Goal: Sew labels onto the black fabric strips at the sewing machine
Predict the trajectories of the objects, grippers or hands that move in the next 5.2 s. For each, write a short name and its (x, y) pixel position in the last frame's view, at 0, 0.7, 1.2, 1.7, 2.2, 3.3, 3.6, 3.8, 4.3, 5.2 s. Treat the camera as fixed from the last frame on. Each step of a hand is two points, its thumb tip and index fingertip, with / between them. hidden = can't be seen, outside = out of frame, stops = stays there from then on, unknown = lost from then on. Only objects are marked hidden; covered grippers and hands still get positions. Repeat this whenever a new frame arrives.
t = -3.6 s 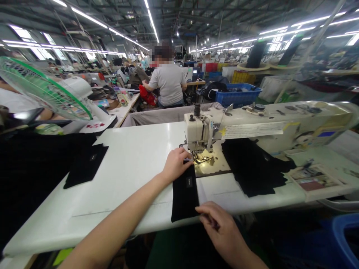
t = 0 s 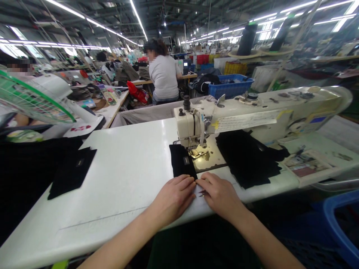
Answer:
black fabric strip with label: (183, 164) (179, 150) (175, 144) (173, 141) (173, 140) (124, 159) stops
black fabric strip with label: hidden hidden hidden (242, 156) (242, 158) (196, 190) (200, 207) (194, 186) (186, 188) (187, 184)
small metal thread snips: (203, 194) (197, 176) (216, 179) (254, 168) (260, 160) (227, 186) (225, 190) (239, 179) (213, 211) (213, 213)
left hand: (195, 195)/(200, 186) (190, 175)/(194, 171) (188, 164)/(191, 161) (187, 160)/(191, 158) (186, 159)/(189, 152) (197, 181)/(198, 178) (204, 205)/(206, 206) (179, 178)/(179, 178) (185, 158)/(185, 159) (184, 154)/(182, 158)
right hand: (206, 189)/(197, 185) (201, 173)/(193, 169) (220, 175)/(211, 170) (245, 163)/(251, 155) (248, 157)/(251, 159) (211, 179)/(212, 177) (209, 182)/(207, 184) (218, 176)/(216, 178) (205, 208)/(200, 207) (210, 203)/(201, 204)

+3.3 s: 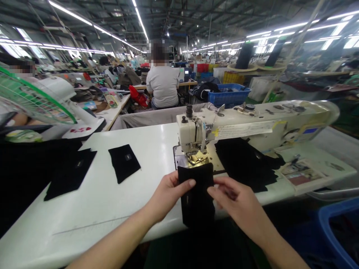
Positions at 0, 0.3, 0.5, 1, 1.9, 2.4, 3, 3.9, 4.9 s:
black fabric strip with label: (197, 196) (200, 213) (194, 192) (185, 194) (186, 189) (186, 186) (185, 179) (184, 169) (179, 156)
small metal thread snips: (227, 192) (225, 196) (238, 186) (212, 218) (213, 220) (208, 219) (210, 228) (204, 206) (250, 165)
left hand: (198, 187)/(199, 183) (204, 211)/(206, 213) (180, 183)/(179, 184) (185, 163)/(185, 164) (184, 160)/(182, 163) (184, 158)/(182, 162) (193, 218)/(201, 208) (194, 206)/(198, 197) (190, 184)/(193, 177)
right hand: (212, 185)/(212, 182) (210, 188)/(208, 189) (218, 182)/(216, 184) (204, 215)/(199, 214) (209, 210)/(200, 210) (209, 209)/(198, 210) (214, 217)/(198, 208) (207, 201)/(196, 196) (239, 160)/(246, 156)

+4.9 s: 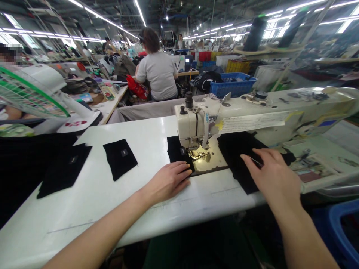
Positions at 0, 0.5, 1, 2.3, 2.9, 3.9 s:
black fabric strip with label: (178, 152) (175, 146) (173, 142) (171, 141) (163, 143) (134, 156)
small metal thread snips: (256, 161) (250, 155) (243, 156) (236, 149) (258, 169) (280, 165)
left hand: (190, 181)/(193, 174) (189, 172)/(191, 165) (187, 164)/(190, 160) (186, 162)/(190, 159) (176, 164)/(178, 154) (227, 189)/(238, 174)
right hand: (244, 156)/(251, 151) (239, 153)/(252, 153) (236, 158)/(239, 150) (232, 151)/(235, 147) (247, 166)/(243, 162) (270, 155)/(263, 147)

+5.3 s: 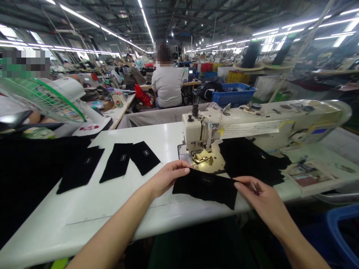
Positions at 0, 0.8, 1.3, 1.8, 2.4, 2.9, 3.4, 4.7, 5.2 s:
black fabric strip with label: (205, 188) (191, 193) (189, 196) (189, 194) (190, 188) (190, 188) (190, 187) (188, 171) (187, 165)
small metal thread snips: (253, 188) (223, 214) (222, 222) (215, 233) (216, 225) (215, 225) (213, 221) (209, 210) (205, 198)
left hand: (193, 172)/(191, 171) (193, 161)/(192, 161) (190, 162)/(193, 165) (192, 162)/(191, 165) (193, 163)/(194, 165) (192, 163)/(194, 163) (192, 161)/(194, 162) (202, 208)/(206, 201) (200, 197)/(203, 191)
right hand: (236, 184)/(233, 183) (209, 208)/(208, 210) (207, 214)/(203, 215) (223, 223)/(202, 211) (218, 213)/(205, 210) (217, 212)/(205, 211) (217, 212)/(205, 211) (215, 206)/(203, 199) (210, 194)/(200, 188)

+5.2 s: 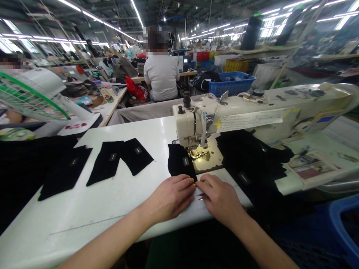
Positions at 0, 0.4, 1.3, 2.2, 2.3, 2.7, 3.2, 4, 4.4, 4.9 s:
black fabric strip with label: (181, 162) (179, 156) (175, 145) (170, 140) (171, 140) (170, 141) (141, 153) stops
black fabric strip with label: (253, 184) (253, 184) (251, 181) (258, 171) (259, 171) (242, 171) (215, 180) (201, 198) (180, 192) (182, 199)
small metal thread snips: (201, 197) (200, 189) (262, 176) (291, 176) (297, 174) (289, 186) (246, 203) (243, 184) (237, 204) (224, 205)
left hand: (195, 197)/(199, 190) (193, 189)/(197, 183) (189, 170)/(193, 165) (187, 162)/(190, 158) (187, 161)/(190, 158) (185, 162)/(189, 155) (157, 178)/(158, 168) (186, 201)/(190, 200) (167, 167)/(169, 172) (173, 167)/(176, 171)
right hand: (207, 192)/(196, 187) (205, 185)/(194, 180) (255, 170)/(259, 163) (274, 164)/(275, 163) (275, 163)/(277, 162) (258, 173)/(258, 171) (221, 193)/(223, 193) (223, 176)/(220, 171) (219, 196)/(216, 195) (205, 203)/(206, 203)

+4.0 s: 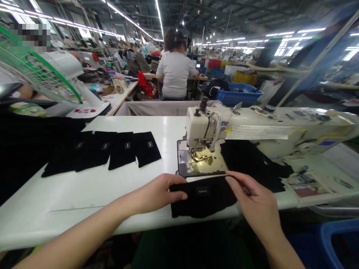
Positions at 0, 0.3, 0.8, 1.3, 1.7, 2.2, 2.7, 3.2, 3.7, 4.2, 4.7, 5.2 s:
black fabric strip with label: (203, 197) (183, 189) (182, 196) (180, 193) (181, 190) (184, 189) (187, 186) (186, 186) (186, 184) (186, 174) (185, 169) (185, 161)
small metal thread snips: (245, 190) (235, 208) (222, 208) (215, 219) (208, 229) (207, 231) (209, 227) (208, 227) (206, 223) (206, 225) (206, 212) (203, 199)
left hand: (188, 198)/(191, 198) (174, 163)/(174, 168) (181, 163)/(182, 168) (184, 158)/(185, 161) (188, 158)/(187, 158) (188, 164)/(192, 162) (190, 162)/(194, 160) (190, 162)/(194, 160) (190, 161)/(193, 159) (196, 215)/(200, 211) (194, 209)/(202, 202) (193, 196)/(200, 190)
right hand: (227, 179)/(224, 175) (219, 198)/(215, 197) (205, 203)/(204, 204) unknown

